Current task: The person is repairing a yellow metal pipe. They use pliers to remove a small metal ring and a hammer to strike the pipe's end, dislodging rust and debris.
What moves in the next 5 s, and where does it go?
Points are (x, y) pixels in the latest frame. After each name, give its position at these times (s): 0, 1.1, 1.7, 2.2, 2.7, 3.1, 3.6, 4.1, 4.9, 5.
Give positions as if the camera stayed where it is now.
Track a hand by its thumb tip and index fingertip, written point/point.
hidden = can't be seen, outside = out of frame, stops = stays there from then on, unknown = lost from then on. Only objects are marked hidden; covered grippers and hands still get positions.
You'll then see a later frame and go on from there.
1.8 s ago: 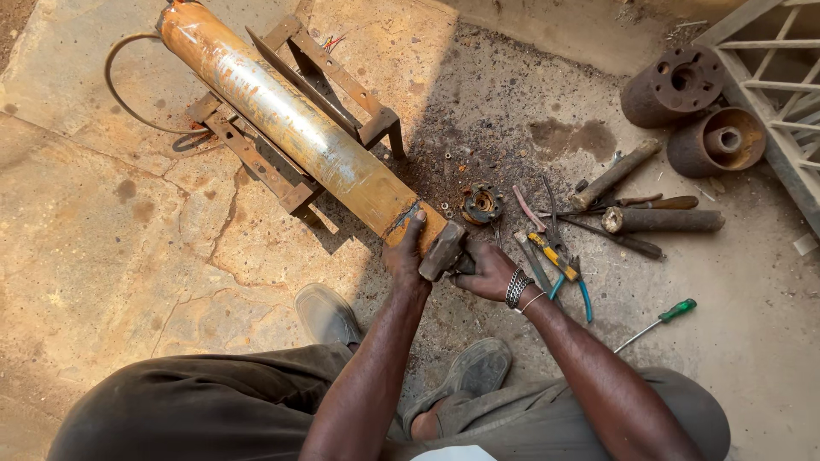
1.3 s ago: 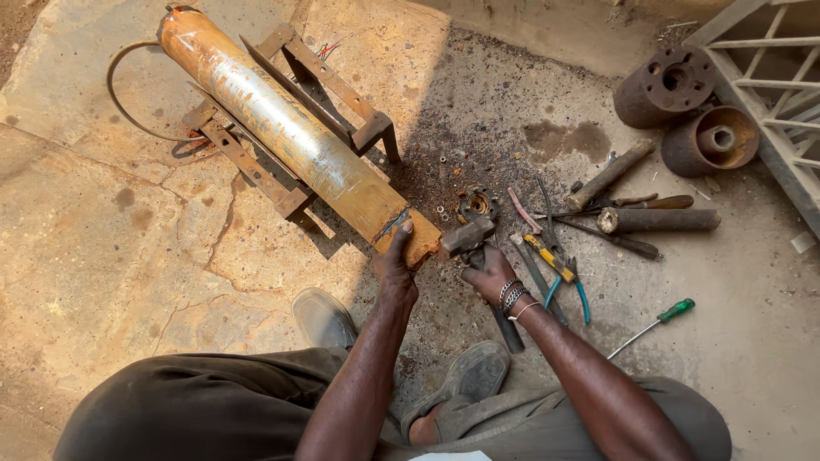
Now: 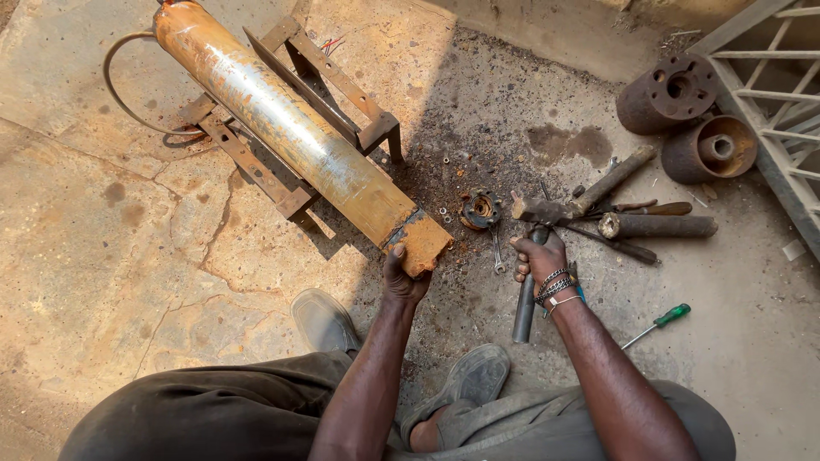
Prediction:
yellow metal pipe: (300, 134) (284, 133) (300, 137) (281, 123) (289, 129) (293, 132) (293, 125) (299, 124) (300, 128) (305, 127)
metal-handled hammer: (537, 243) (566, 265) stops
left hand: (402, 247)/(416, 222) (378, 222)/(409, 196) (376, 240)/(407, 209) (376, 244)/(408, 207) (376, 242)/(401, 210) (377, 249)/(408, 205) (388, 245)/(411, 206) (390, 240)/(412, 203) (388, 242)/(408, 206) (389, 240)/(415, 200)
right hand: (513, 243)/(525, 243) (443, 215)/(418, 218) (447, 227)/(429, 234) (403, 270)/(445, 215) (428, 253)/(426, 237) (416, 267)/(440, 218) (430, 256)/(432, 227) (418, 242)/(434, 205) (425, 260)/(453, 186) (424, 242)/(445, 193)

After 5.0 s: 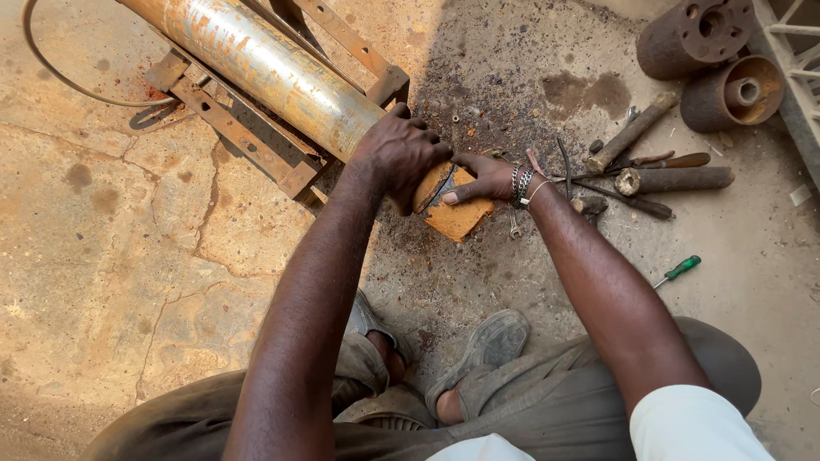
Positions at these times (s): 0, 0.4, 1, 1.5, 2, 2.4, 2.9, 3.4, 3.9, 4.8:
yellow metal pipe: (295, 82) (306, 88) (288, 91) (277, 92) (273, 87) (283, 93) (278, 96) (280, 86) (285, 89) (298, 96)
left hand: (404, 207)/(428, 160) (425, 213)/(373, 194) (372, 224)/(415, 214) (365, 220)/(403, 221) (366, 220)/(416, 207) (367, 219)/(417, 204) (368, 220)/(416, 206) (370, 213)/(409, 202) (369, 214)/(412, 194) (382, 211)/(418, 201)
right hand: (442, 206)/(455, 148) (450, 189)/(464, 138) (429, 238)/(438, 190) (432, 237)/(453, 176) (417, 223)/(439, 176) (419, 215)/(435, 175) (417, 232)/(424, 183) (423, 245)/(449, 166) (423, 237)/(439, 180) (425, 207)/(419, 186)

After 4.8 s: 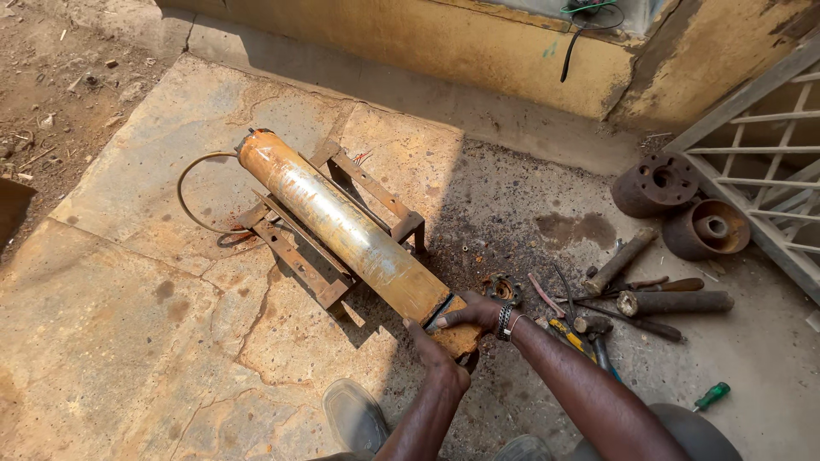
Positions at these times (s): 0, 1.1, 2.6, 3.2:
yellow metal pipe: (351, 238) (344, 230) (335, 231) (344, 227)
left hand: (404, 326)/(436, 323) (421, 315)/(442, 301) (411, 327)/(439, 321) (411, 310)/(436, 298)
right hand: (439, 323)/(437, 311) (444, 310)/(455, 285) (435, 327)/(453, 281) (440, 306)/(454, 275)

